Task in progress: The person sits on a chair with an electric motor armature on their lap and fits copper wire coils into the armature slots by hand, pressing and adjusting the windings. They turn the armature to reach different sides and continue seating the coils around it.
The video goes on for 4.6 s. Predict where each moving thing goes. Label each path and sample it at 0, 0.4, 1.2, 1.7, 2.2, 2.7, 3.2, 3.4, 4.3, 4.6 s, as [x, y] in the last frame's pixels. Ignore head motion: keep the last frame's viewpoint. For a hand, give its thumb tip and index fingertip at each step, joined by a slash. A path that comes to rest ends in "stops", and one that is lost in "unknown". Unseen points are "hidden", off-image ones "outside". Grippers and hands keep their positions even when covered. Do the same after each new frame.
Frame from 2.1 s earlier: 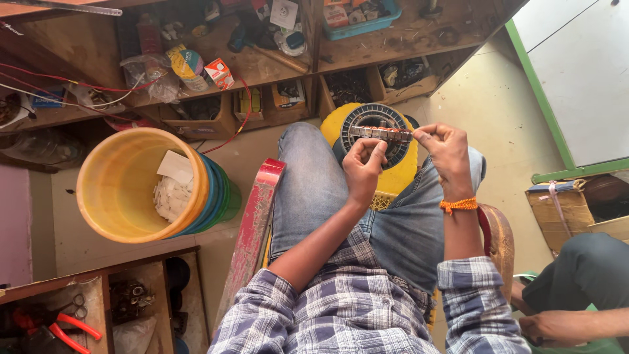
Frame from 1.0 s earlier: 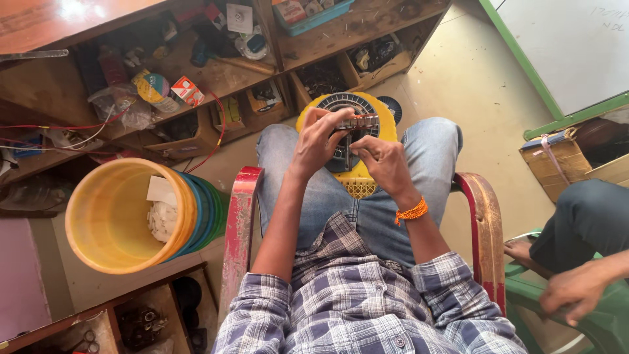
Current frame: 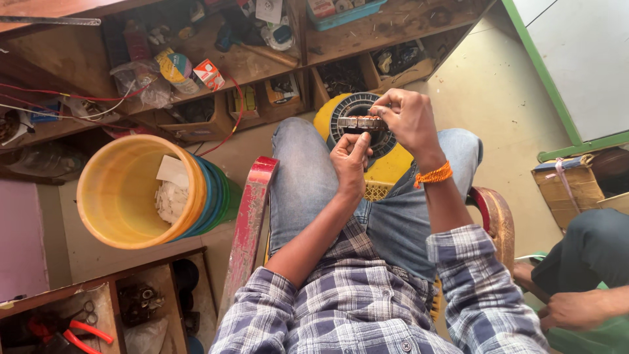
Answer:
slotted metal motor armature: [362, 123] [365, 122] [375, 123] [372, 121] [366, 124] [365, 122] [371, 122] [372, 123] stops
thin copper wire: [371, 111] [372, 107] [398, 119] [363, 140] [374, 153] [376, 105] [396, 102] [409, 107] [386, 143] [378, 152]
left hand: [365, 135]/[365, 141] [367, 131]/[367, 137] [375, 133]/[372, 91] [364, 133]/[369, 98] [369, 146]/[370, 143] [364, 136]/[363, 139] [374, 133]/[372, 136] [386, 139]/[379, 131] [380, 134]/[377, 100] [380, 134]/[379, 102]
right hand: [378, 108]/[377, 107] [379, 105]/[379, 101] [403, 119]/[403, 115] [366, 142]/[365, 138] [376, 157]/[377, 153] [381, 101]/[381, 100] [399, 101]/[402, 98] [413, 104]/[415, 103] [388, 145]/[390, 144] [381, 152]/[381, 150]

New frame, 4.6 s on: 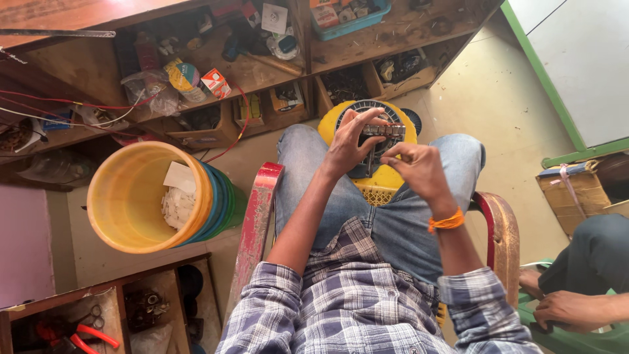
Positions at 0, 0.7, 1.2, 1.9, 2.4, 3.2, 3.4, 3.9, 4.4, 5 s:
thin copper wire: [381, 158] [386, 144] [380, 109] [415, 126] [379, 157] [376, 117] [375, 113] [409, 124] [412, 127] [378, 154]
left hand: [383, 140]/[382, 110] [367, 138]/[363, 141] [373, 140]/[372, 145] [381, 140]/[382, 113] [378, 138]/[380, 107] [371, 139]/[370, 144] [372, 139]/[371, 144] [383, 137]/[379, 118] [379, 137]/[377, 104] [378, 148]/[385, 136]
right hand: [384, 158]/[384, 156] [392, 143]/[395, 141] [383, 106]/[385, 105] [421, 127]/[421, 124] [383, 159]/[381, 153] [383, 116]/[384, 115] [380, 110]/[382, 108] [415, 124]/[416, 125] [417, 128]/[417, 127] [383, 154]/[381, 150]

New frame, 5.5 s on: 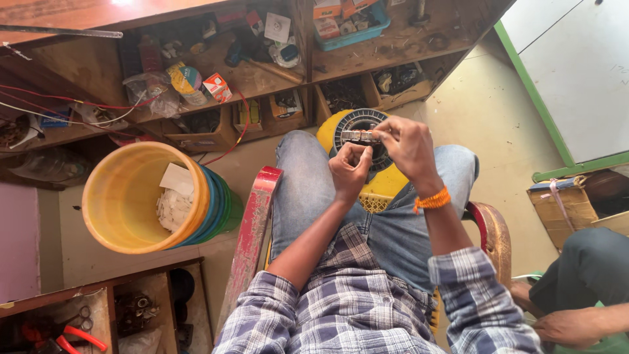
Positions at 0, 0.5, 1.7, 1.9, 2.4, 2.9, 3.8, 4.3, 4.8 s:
slotted metal motor armature: [366, 137] [374, 138] [375, 140] [374, 140] [367, 138] [365, 138] [378, 140] [377, 140] [370, 138]
thin copper wire: [371, 133] [391, 125] [368, 160] [366, 162] [373, 171] [371, 130] [402, 131] [374, 161] [377, 161]
left hand: [369, 148]/[367, 153] [374, 145]/[372, 151] [362, 151]/[370, 124] [361, 157]/[375, 140] [365, 159]/[369, 153] [366, 150]/[363, 154] [379, 148]/[379, 118] [374, 150]/[379, 126] [372, 151]/[366, 153]
right hand: [378, 133]/[380, 131] [394, 123]/[397, 121] [370, 161]/[370, 161] [369, 164]/[369, 162] [378, 175]/[378, 172] [377, 129]/[379, 128] [406, 130]/[407, 131] [376, 162]/[377, 159] [381, 162]/[384, 158]

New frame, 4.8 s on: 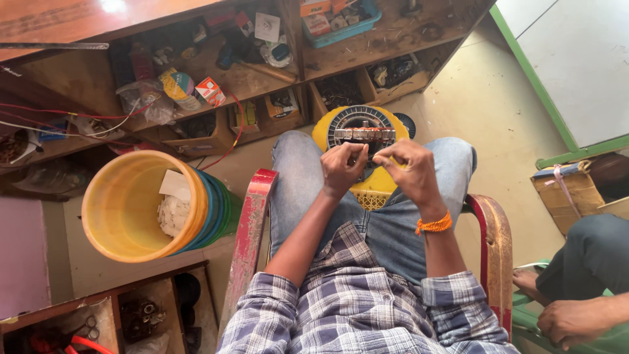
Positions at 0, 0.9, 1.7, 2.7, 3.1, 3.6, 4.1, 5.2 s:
thin copper wire: [372, 157] [393, 125] [367, 155] [369, 117] [379, 115] [410, 123] [374, 162] [370, 119]
left hand: [367, 147]/[362, 149] [371, 140]/[367, 141] [368, 149]/[370, 123] [367, 144]/[366, 149] [369, 139]/[369, 144] [375, 145]/[369, 113] [369, 142]/[370, 118] [368, 143]/[369, 146]
right hand: [377, 158]/[379, 154] [399, 123]/[402, 123] [369, 158]/[369, 156] [372, 113]/[373, 112] [384, 114]/[386, 112] [415, 124]/[417, 123] [376, 164]/[376, 161] [374, 116]/[376, 114]

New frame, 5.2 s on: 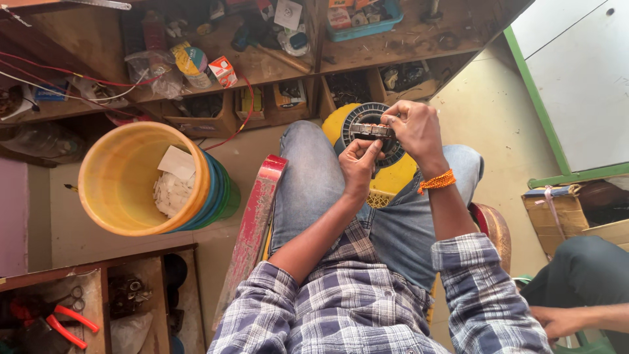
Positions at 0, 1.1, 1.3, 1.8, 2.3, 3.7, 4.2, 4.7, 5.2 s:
slotted metal motor armature: [374, 131] [384, 133] [384, 133] [381, 131] [381, 129] [380, 137] [385, 137] [373, 131] [370, 134]
thin copper wire: [382, 119] [397, 149] [384, 152] [383, 161] [402, 149] [395, 140] [381, 155] [381, 171] [390, 139]
left hand: [377, 142]/[377, 146] [385, 144]/[389, 99] [383, 142]/[393, 104] [379, 153]/[385, 147] [386, 144]/[381, 150] [384, 147]/[383, 118] [383, 146]/[386, 125] [380, 152]/[379, 149] [371, 146]/[367, 152]
right hand: [388, 117]/[389, 115] [401, 150]/[402, 149] [387, 154]/[386, 149] [384, 163]/[385, 161] [407, 150]/[410, 148] [399, 140]/[402, 139] [383, 156]/[385, 155] [384, 173]/[388, 171] [396, 139]/[400, 139]

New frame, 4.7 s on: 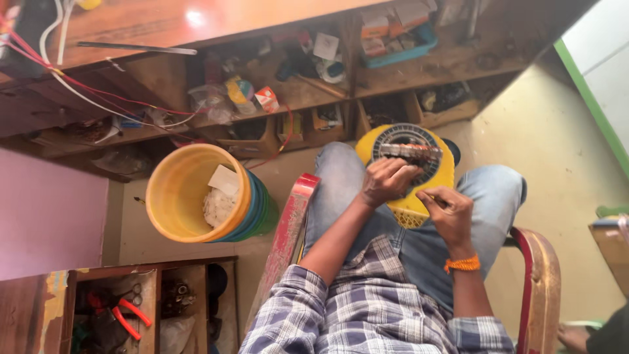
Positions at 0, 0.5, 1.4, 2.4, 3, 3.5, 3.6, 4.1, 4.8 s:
slotted metal motor armature: [409, 152] [406, 155] [420, 155] [422, 153] [418, 152] [414, 150] [413, 149] [417, 150] [420, 153]
thin copper wire: [417, 192] [426, 160] [455, 146] [440, 175] [414, 184] [438, 177] [437, 161] [428, 128] [460, 149]
left hand: [416, 173]/[415, 170] [407, 167]/[402, 172] [423, 167]/[418, 150] [422, 162]/[424, 134] [414, 169]/[425, 156] [414, 165]/[409, 166] [410, 161]/[406, 165] [418, 160]/[417, 166] [419, 162]/[424, 132]
right hand: [420, 194]/[424, 192] [432, 160]/[436, 160] [460, 148]/[460, 146] [443, 178]/[442, 176] [416, 189]/[415, 185] [442, 178]/[443, 174] [442, 162]/[445, 159] [434, 128]/[435, 124] [468, 151]/[464, 149]

